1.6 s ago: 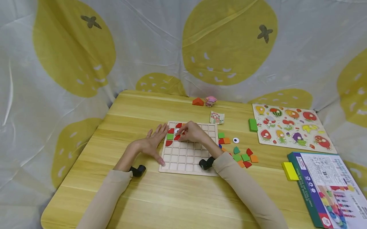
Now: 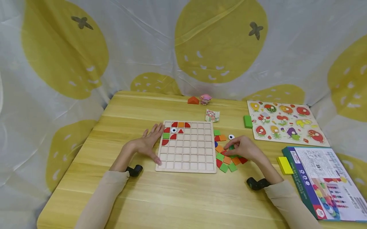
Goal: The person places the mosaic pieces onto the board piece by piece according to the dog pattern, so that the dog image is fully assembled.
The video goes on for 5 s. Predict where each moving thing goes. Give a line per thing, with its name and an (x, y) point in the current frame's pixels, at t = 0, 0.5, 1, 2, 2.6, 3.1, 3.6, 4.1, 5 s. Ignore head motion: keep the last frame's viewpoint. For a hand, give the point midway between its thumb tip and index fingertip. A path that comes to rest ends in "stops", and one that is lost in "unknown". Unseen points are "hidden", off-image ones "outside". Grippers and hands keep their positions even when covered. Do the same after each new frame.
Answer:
red quarter-circle mosaic piece: (225, 153) (226, 153) (227, 149) (228, 154) (228, 148) (207, 146) (172, 141) stops
right hand: (222, 153) (223, 152) (224, 151) (224, 153) (225, 150) (205, 148) (169, 144) (168, 143) (218, 144)

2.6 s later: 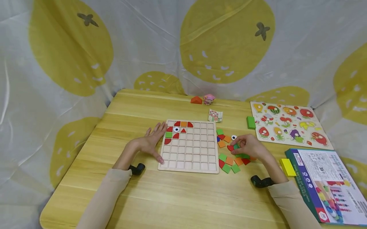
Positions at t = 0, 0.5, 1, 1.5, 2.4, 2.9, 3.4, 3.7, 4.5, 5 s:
red quarter-circle mosaic piece: (231, 148) (210, 146) (175, 141) stops
orange square mosaic piece: (222, 144) (222, 144) (222, 144) (222, 144) (222, 144) (223, 144) (188, 141) (183, 142) stops
right hand: (228, 151) (207, 148) (172, 143) (171, 142) (221, 144) (220, 146) (185, 143) (180, 144) (191, 140) (229, 139)

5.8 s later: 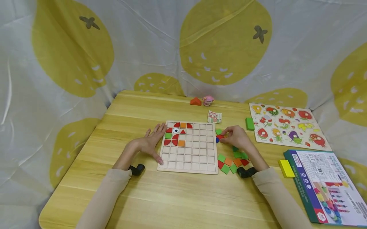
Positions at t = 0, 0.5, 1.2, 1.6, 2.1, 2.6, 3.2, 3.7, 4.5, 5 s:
round white eye piece: (233, 138) (233, 138) (233, 138) (233, 138) (233, 139) (225, 135) (189, 132) stops
right hand: (217, 138) (218, 139) (216, 138) (227, 138) (231, 139) (221, 136) (186, 133) (185, 132) (185, 131) (216, 132)

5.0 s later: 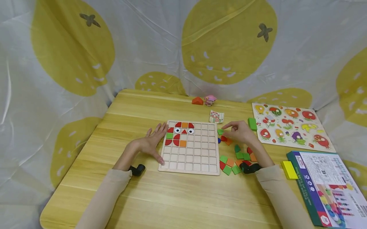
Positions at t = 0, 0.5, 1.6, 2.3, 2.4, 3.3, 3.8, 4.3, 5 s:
red quarter-circle mosaic piece: (224, 139) (223, 138) (199, 132) stops
green square mosaic piece: (240, 155) (240, 155) (240, 155) (240, 155) (240, 155) (236, 154) (235, 150) (205, 138) (198, 138)
right hand: (218, 132) (218, 140) (195, 132) (207, 132) (215, 133) (236, 154) (233, 151) (204, 141) (195, 138)

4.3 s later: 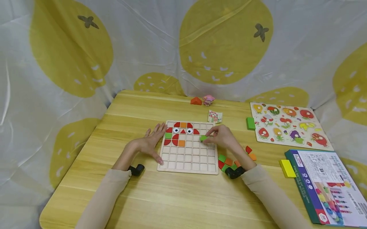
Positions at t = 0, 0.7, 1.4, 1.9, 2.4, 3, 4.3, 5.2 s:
green square mosaic piece: (204, 138) (196, 137) stops
red quarter-circle mosaic piece: (248, 149) (248, 149) (248, 149) (248, 149) (245, 148) (238, 148) (234, 147) (191, 138)
right hand: (203, 140) (194, 138) (222, 137) (245, 147) (241, 148) (238, 146) (229, 148) (186, 140)

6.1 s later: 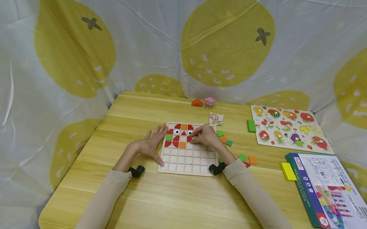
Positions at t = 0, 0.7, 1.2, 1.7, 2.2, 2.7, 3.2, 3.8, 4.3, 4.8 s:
red quarter-circle mosaic piece: (221, 166) (221, 166) (221, 166) (222, 160) (224, 155) (223, 155) (196, 146) (190, 145) stops
right hand: (186, 140) (226, 150) (218, 168) (219, 162) (221, 157) (221, 156) (194, 148) (187, 144) stops

